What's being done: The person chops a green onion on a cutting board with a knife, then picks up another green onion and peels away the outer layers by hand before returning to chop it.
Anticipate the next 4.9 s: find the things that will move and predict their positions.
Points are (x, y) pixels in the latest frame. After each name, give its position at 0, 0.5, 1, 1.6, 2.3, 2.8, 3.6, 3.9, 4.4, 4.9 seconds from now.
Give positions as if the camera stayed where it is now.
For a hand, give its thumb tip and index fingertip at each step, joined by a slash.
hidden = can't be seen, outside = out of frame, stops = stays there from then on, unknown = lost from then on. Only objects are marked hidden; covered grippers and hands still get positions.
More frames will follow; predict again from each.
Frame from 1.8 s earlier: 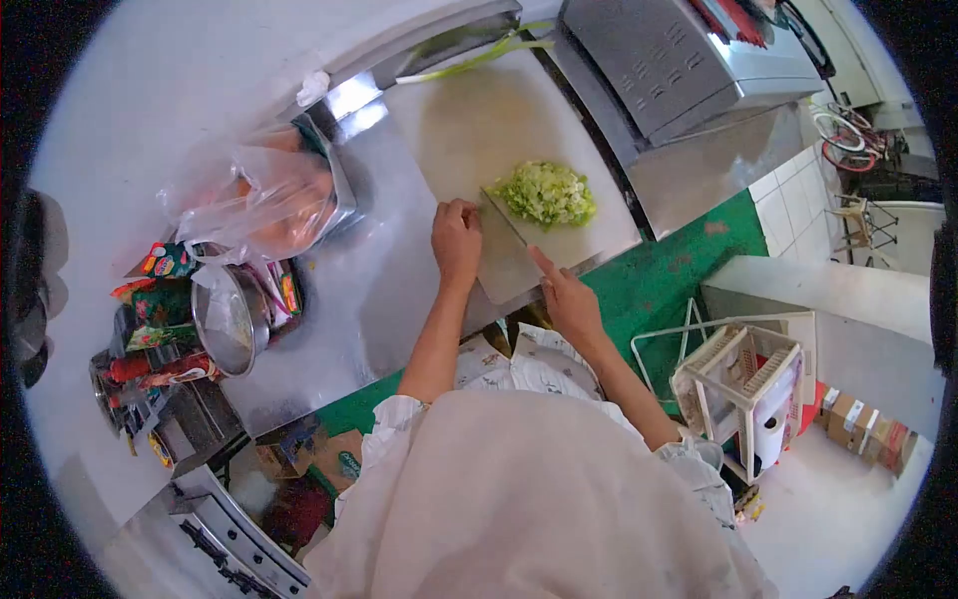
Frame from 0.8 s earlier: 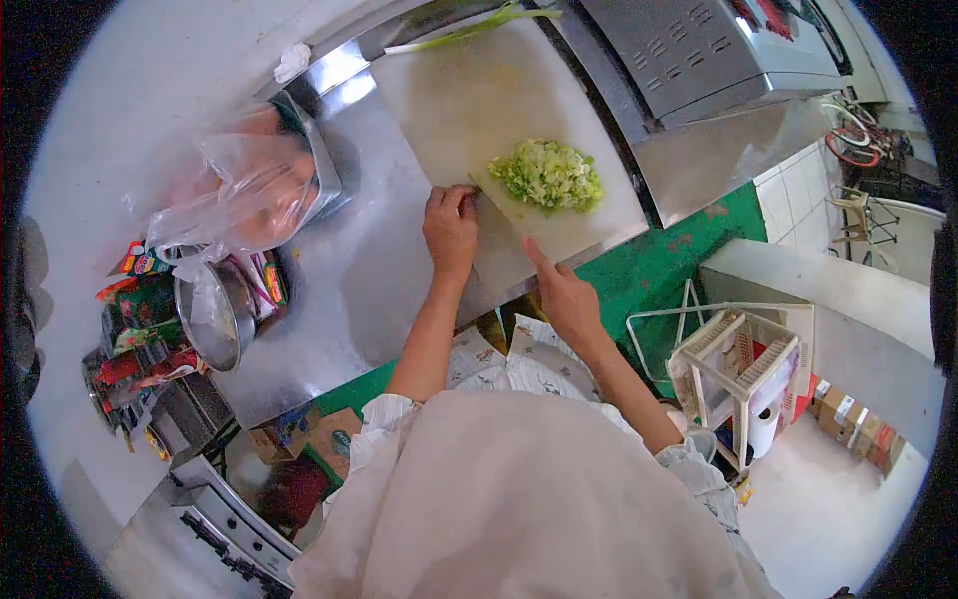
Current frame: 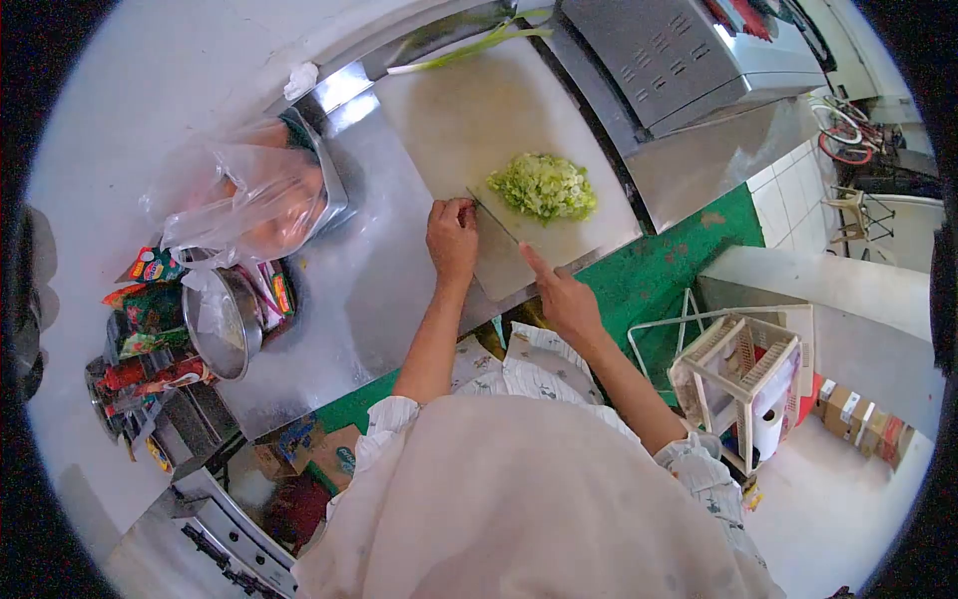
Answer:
kitchen knife: (504, 228) (511, 238) (511, 234) (494, 222) (493, 224) (500, 234) (528, 200) (575, 209) (509, 174) (459, 187)
whole green onion stalk: (455, 55) (455, 55) (455, 55) (455, 55) (455, 55) (455, 55) (455, 55) (476, 45) (394, 80) (388, 68)
left hand: (467, 205)/(466, 201) (469, 204)/(465, 202) (467, 206)/(464, 201) (467, 206)/(464, 203) (466, 207)/(462, 205) (459, 212)/(458, 203) (420, 141)/(417, 127) (443, 80)/(440, 58) (404, 123)/(388, 118) (363, 136)/(366, 142)
right hand: (541, 279)/(527, 242) (546, 291)/(537, 250) (544, 284)/(534, 245) (536, 276)/(519, 233) (536, 274)/(513, 233) (537, 288)/(526, 247) (554, 268)/(555, 221) (575, 274)/(591, 224) (544, 241)/(535, 185) (490, 235)/(482, 197)

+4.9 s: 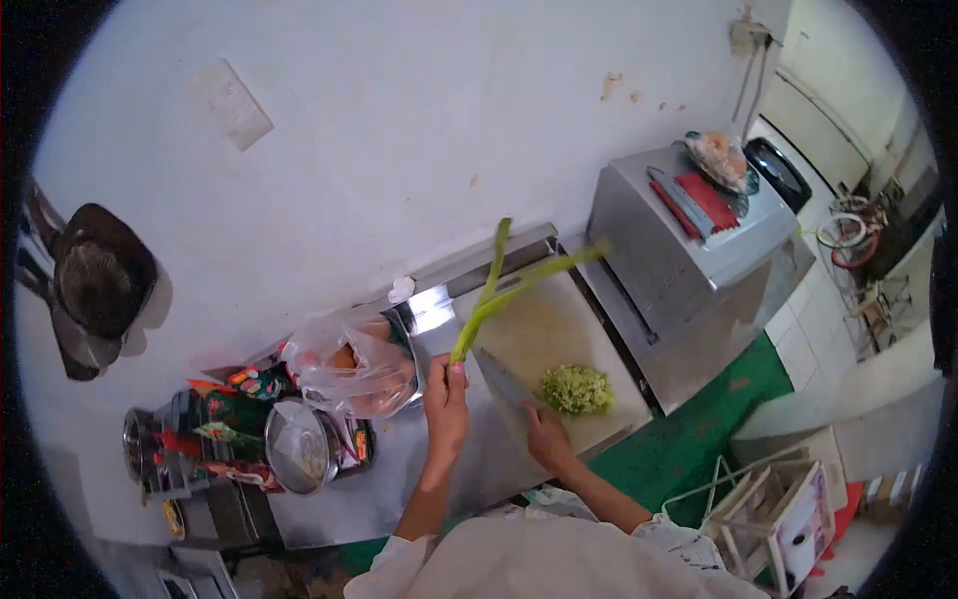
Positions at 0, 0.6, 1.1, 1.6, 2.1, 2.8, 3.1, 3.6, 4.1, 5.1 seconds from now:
kitchen knife: (512, 389) (544, 439) (544, 439) (544, 439) hidden hidden hidden hidden hidden hidden
whole green onion stalk: (476, 317) (596, 434) outside hidden hidden hidden hidden hidden hidden hidden
left hand: (460, 359)/(459, 360) (563, 448)/(551, 429) outside unknown
right hand: (533, 425)/(528, 397) (676, 519)/(695, 505) unknown

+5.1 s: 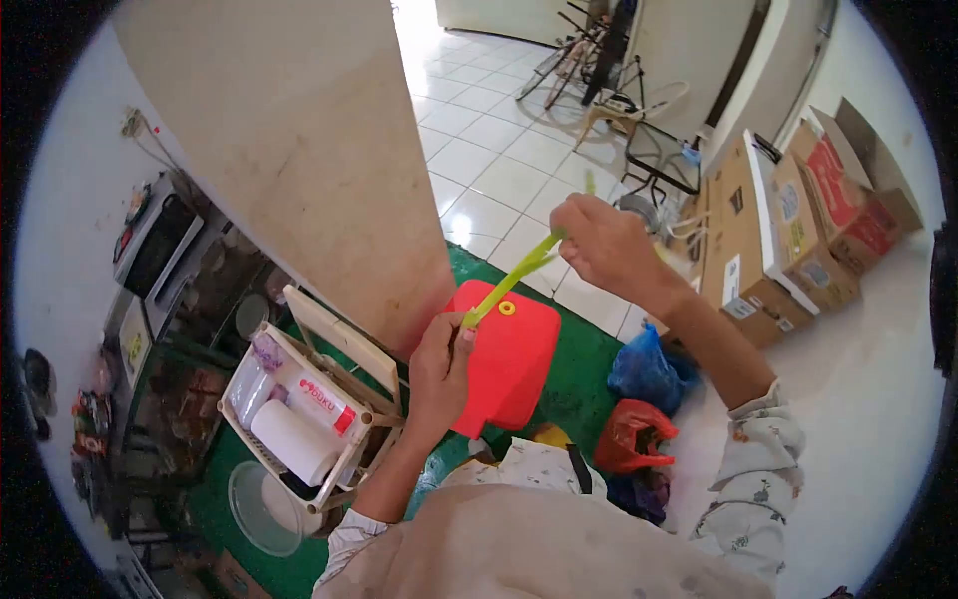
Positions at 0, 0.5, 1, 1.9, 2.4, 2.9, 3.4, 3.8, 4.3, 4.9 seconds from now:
whole green onion stalk: (486, 304) (464, 301) (428, 403) (420, 436) (413, 435) (422, 459) (450, 421) (456, 363) (410, 434) (426, 347)
green onion outer leaves: (588, 195) (591, 249) (568, 272) (579, 292) (582, 280) (582, 297) (598, 302) (578, 291) hidden hidden
left hand: (467, 323)/(471, 321) (474, 314)/(481, 310) (432, 407)/(440, 403) (426, 440)/(431, 433) (419, 437)/(424, 432) (428, 463)/(433, 457) (452, 426)/(458, 419) (458, 366)/(464, 360) (414, 435)/(414, 427) (434, 356)/(440, 351)
right hand: (563, 237)/(561, 223) (586, 218)/(582, 220) (557, 235)/(555, 233) (562, 264)/(560, 262) (566, 258)/(563, 257) (565, 274)/(563, 270) (583, 279)/(581, 277) (561, 262)/(559, 266) (529, 305)/(522, 302) (539, 273)/(528, 268)

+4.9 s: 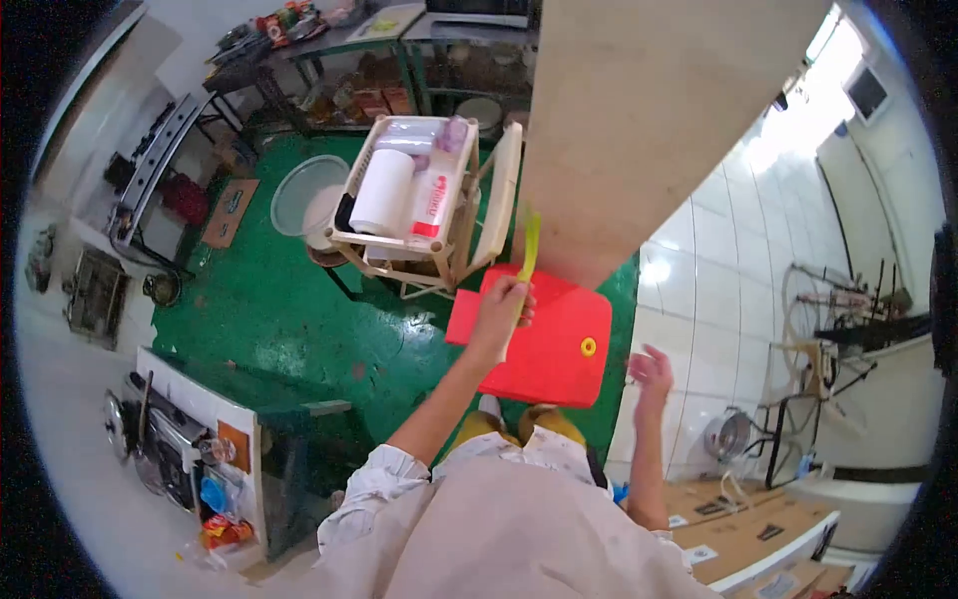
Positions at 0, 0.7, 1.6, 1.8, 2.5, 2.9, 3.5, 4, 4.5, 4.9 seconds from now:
whole green onion stalk: (527, 270) (354, 319) (160, 128) (157, 117) (184, 67) (229, 26) (311, 21) (334, 36) stops
left hand: (522, 280)/(529, 285) (361, 324)/(371, 322) (160, 144)/(159, 146) (156, 134)/(152, 134) (184, 73)/(187, 69) (229, 33)/(233, 28) (308, 28)/(310, 29) (333, 41)/(333, 43) (338, 36)/(337, 34) (339, 37)/(338, 32)
right hand: (644, 354)/(645, 341) (397, 352)/(396, 351) (135, 217)/(133, 215) (115, 211)/(112, 208) (114, 158)/(114, 162) (151, 93)/(149, 101) (246, 45)/(248, 44) (354, 30)/(360, 27) (357, 32)/(364, 31) (371, 33)/(378, 35)

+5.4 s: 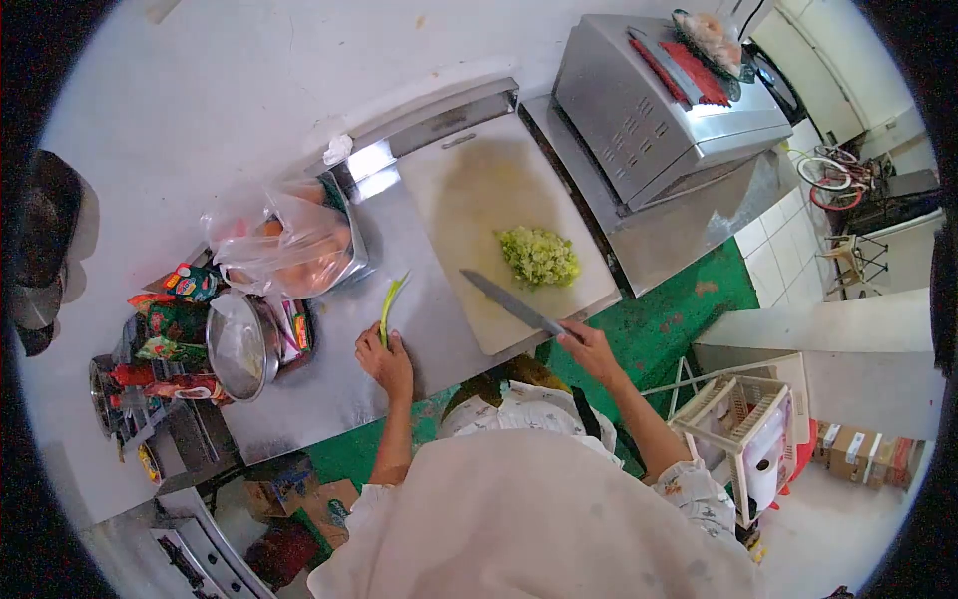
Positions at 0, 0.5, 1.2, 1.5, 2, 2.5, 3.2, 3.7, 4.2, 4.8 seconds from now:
kitchen knife: (516, 305) (537, 269) (530, 293) (539, 286) (525, 267) (548, 280) (577, 276) (574, 287) (562, 269) (540, 267)
left hand: (395, 331)/(376, 320) (394, 331)/(377, 318) (394, 332)/(376, 319) (397, 329)/(374, 318) (505, 312)/(516, 273) (498, 276)/(529, 243) (524, 286)/(555, 245) (504, 247)/(538, 213) (508, 256)/(529, 222) (482, 284)/(497, 250)
right hand: (561, 330)/(560, 318) (574, 295)/(575, 284) (570, 320)/(568, 306) (581, 312)/(579, 298) (569, 322)/(568, 294) (589, 329)/(587, 302) (614, 317)/(598, 315) (615, 329)/(599, 325) (585, 319)/(588, 301) (569, 315)/(570, 300)

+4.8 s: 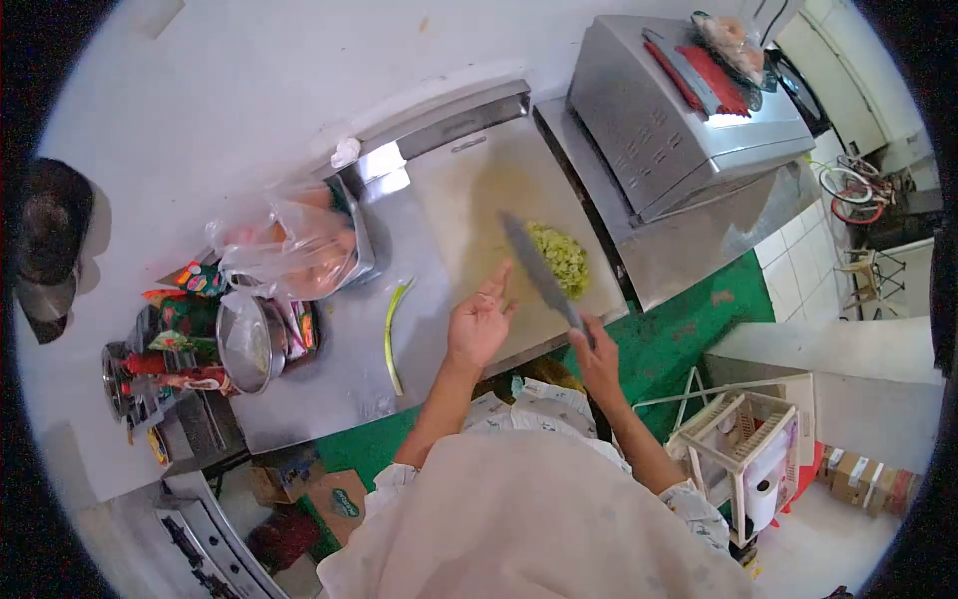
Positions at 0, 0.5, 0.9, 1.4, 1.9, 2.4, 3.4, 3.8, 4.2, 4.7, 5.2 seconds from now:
kitchen knife: (545, 279) (604, 296) (578, 309) (545, 311) (540, 295) (531, 296) (534, 293) (529, 293) (537, 301) (525, 286) (530, 298)
whole green onion stalk: (388, 337) (397, 331) (437, 307) (452, 308) (473, 306) (452, 292) stops
left hand: (483, 296)/(500, 261) (396, 321)/(386, 310) (426, 296)/(415, 301) (478, 316)/(470, 308) (505, 275)/(507, 267) stops
right hand: (571, 330)/(574, 313) (585, 342)/(591, 332) (571, 351)/(576, 338) (555, 356)/(563, 331) (550, 347)/(555, 312) (550, 347)/(543, 308) (554, 344)/(550, 307) (550, 343)/(543, 305) (558, 347)/(554, 312) (549, 336)/(539, 301) (551, 344)/(546, 309)

